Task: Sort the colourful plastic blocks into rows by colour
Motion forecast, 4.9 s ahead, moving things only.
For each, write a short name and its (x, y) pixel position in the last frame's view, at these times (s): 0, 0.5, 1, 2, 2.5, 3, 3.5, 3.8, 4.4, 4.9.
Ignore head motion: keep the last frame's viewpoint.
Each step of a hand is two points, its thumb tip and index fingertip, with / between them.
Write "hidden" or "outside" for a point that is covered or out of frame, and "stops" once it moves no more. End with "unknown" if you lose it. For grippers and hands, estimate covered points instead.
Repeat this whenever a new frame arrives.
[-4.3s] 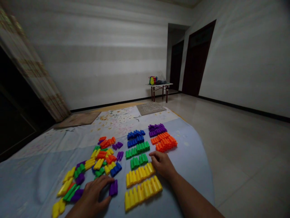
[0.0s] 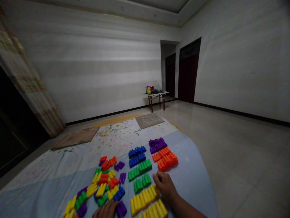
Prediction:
purple plastic block: hidden hidden (121, 208) (127, 183) hidden hidden hidden hidden hidden hidden
purple plastic block: (122, 178) (122, 178) (122, 178) (122, 178) (122, 178) (122, 178) (122, 178) (122, 178) (122, 181) (119, 190)

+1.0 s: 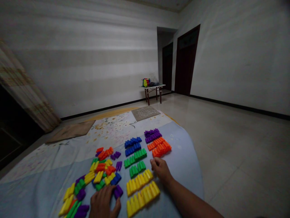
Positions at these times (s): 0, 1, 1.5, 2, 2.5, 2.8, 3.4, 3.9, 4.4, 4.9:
purple plastic block: (118, 192) (123, 170) hidden hidden hidden hidden hidden hidden hidden hidden
purple plastic block: (119, 166) (119, 166) (119, 166) (119, 166) (119, 166) (119, 166) (118, 169) (116, 177) stops
left hand: (116, 198)/(116, 189) (123, 172)/(121, 164) (148, 141)/(147, 136) (149, 140)/(149, 135) (137, 149)/(137, 145) (117, 169)/(118, 166) (117, 174)/(117, 168) (110, 184)/(116, 171) (115, 180)/(115, 174) (116, 180)/(114, 174)
right hand: (151, 160)/(154, 169) (148, 162)/(150, 169) (147, 162)/(150, 169) (146, 162)/(149, 169) (147, 163)/(150, 171) (147, 164)/(150, 171) stops

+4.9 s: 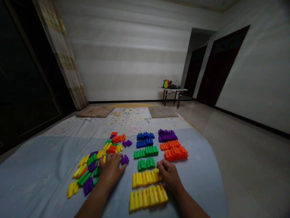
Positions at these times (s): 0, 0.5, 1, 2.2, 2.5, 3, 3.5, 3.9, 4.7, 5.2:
left hand: (124, 164)/(124, 158) (125, 164)/(124, 156) (128, 159)/(124, 154) (168, 135)/(164, 132) (174, 135)/(170, 132) (176, 134)/(171, 131) (133, 150)/(133, 153) (120, 166)/(119, 159) (121, 164)/(122, 161) (113, 175)/(121, 160)

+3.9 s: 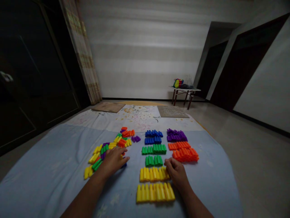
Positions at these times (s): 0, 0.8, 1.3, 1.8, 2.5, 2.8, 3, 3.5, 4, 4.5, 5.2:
blue plastic block: (124, 165) (130, 155) (130, 160) (130, 160) (141, 153) (156, 143) (161, 148) (152, 154) (137, 154) (152, 135) (150, 139)
yellow plastic block: hidden (124, 155) (126, 159) (127, 160) (129, 157) (131, 161) (132, 163) stops
left hand: (128, 158)/(127, 152) (129, 157)/(130, 154) (121, 166)/(129, 154) (126, 167)/(129, 154) (128, 164)/(130, 153) (131, 167)/(132, 159) (132, 170)/(134, 159) (137, 157)/(140, 158) (137, 154)/(135, 160) (129, 152)/(129, 157) (128, 151)/(128, 157)
right hand: (165, 161)/(166, 168) (165, 161)/(165, 168) (166, 162)/(167, 170) (150, 162)/(149, 161) (144, 159)/(140, 148) (156, 149)/(158, 139) (159, 153)/(162, 144) (150, 161)/(152, 148) (140, 163)/(138, 147) (153, 141)/(150, 133) (153, 143)/(149, 137)

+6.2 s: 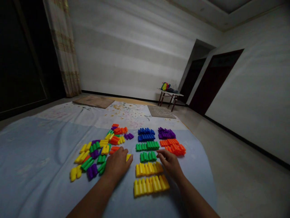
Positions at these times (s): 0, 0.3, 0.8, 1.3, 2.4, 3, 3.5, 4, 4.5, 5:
yellow plastic block: (129, 157) (128, 158) (126, 158) (125, 160) (145, 177) hidden hidden hidden hidden hidden
yellow plastic block: (105, 150) (105, 150) (105, 150) (105, 150) (105, 150) (105, 150) (105, 150) (105, 150) (110, 149) (124, 164)
left hand: (131, 155)/(128, 155) (132, 157)/(128, 156) (132, 159)/(127, 154) (129, 165)/(124, 162) (149, 188)/(150, 175) (152, 195)/(152, 179) (143, 173)/(142, 162) (106, 155)/(106, 147) (112, 155)/(112, 147) (127, 170)/(127, 160)

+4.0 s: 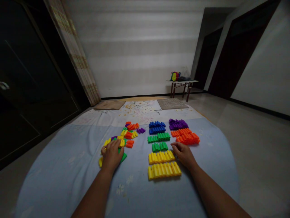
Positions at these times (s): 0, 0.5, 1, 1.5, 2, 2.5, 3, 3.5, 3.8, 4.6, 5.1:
yellow plastic block: (122, 142) (125, 143) (138, 154) (137, 155) (146, 166) (164, 164) (173, 166) hidden hidden hidden hidden
left hand: (122, 147)/(122, 141) (126, 147)/(125, 141) (140, 158)/(139, 150) (137, 158)/(138, 152) (146, 173)/(148, 161) (164, 172)/(163, 158) (177, 176)/(175, 161) (146, 148)/(144, 143) (118, 147)/(118, 145) (125, 159)/(124, 153) (131, 158)/(130, 153)

